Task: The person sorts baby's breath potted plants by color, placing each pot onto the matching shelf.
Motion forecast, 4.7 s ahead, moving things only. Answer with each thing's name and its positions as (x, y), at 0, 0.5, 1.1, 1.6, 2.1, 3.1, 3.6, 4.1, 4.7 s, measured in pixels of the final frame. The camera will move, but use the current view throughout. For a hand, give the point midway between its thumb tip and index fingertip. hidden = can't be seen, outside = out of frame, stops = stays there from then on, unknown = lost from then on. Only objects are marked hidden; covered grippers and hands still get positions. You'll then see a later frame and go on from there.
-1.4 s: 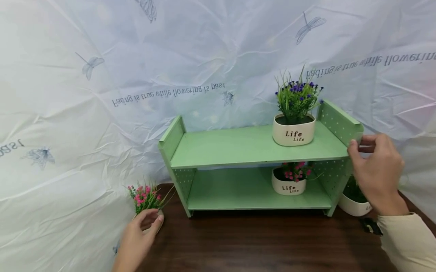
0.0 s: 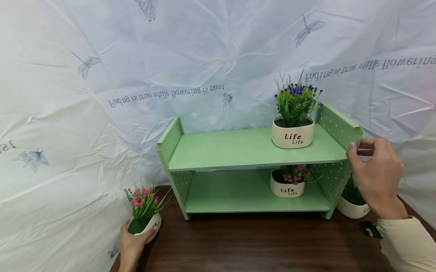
white pot with pink flowers: (144, 219) (144, 220) (145, 223) (146, 228) (149, 229) (185, 214) (205, 208) (214, 200) (215, 198)
left hand: (141, 225) (142, 226) (142, 229) (141, 233) (144, 233) (183, 217) (203, 207) (211, 199) (209, 195)

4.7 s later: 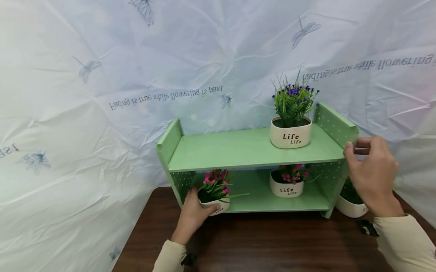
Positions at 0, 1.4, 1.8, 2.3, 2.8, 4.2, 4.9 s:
white pot with pink flowers: (214, 197) (214, 194) (212, 190) (212, 185) stops
left hand: (209, 195) (213, 194) (210, 191) (212, 185) (211, 185) (191, 186) (165, 170)

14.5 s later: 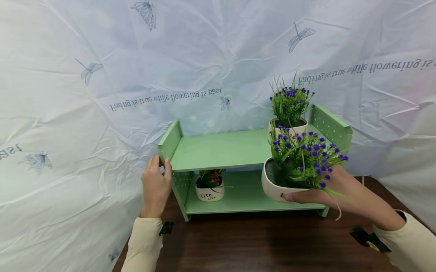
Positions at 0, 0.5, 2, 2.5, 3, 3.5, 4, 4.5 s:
white pot with purple flowers: (294, 172) (275, 159) (219, 137) (208, 135) (203, 133) stops
right hand: (287, 182) (269, 158) (213, 141) (203, 139) (205, 133) (202, 133) stops

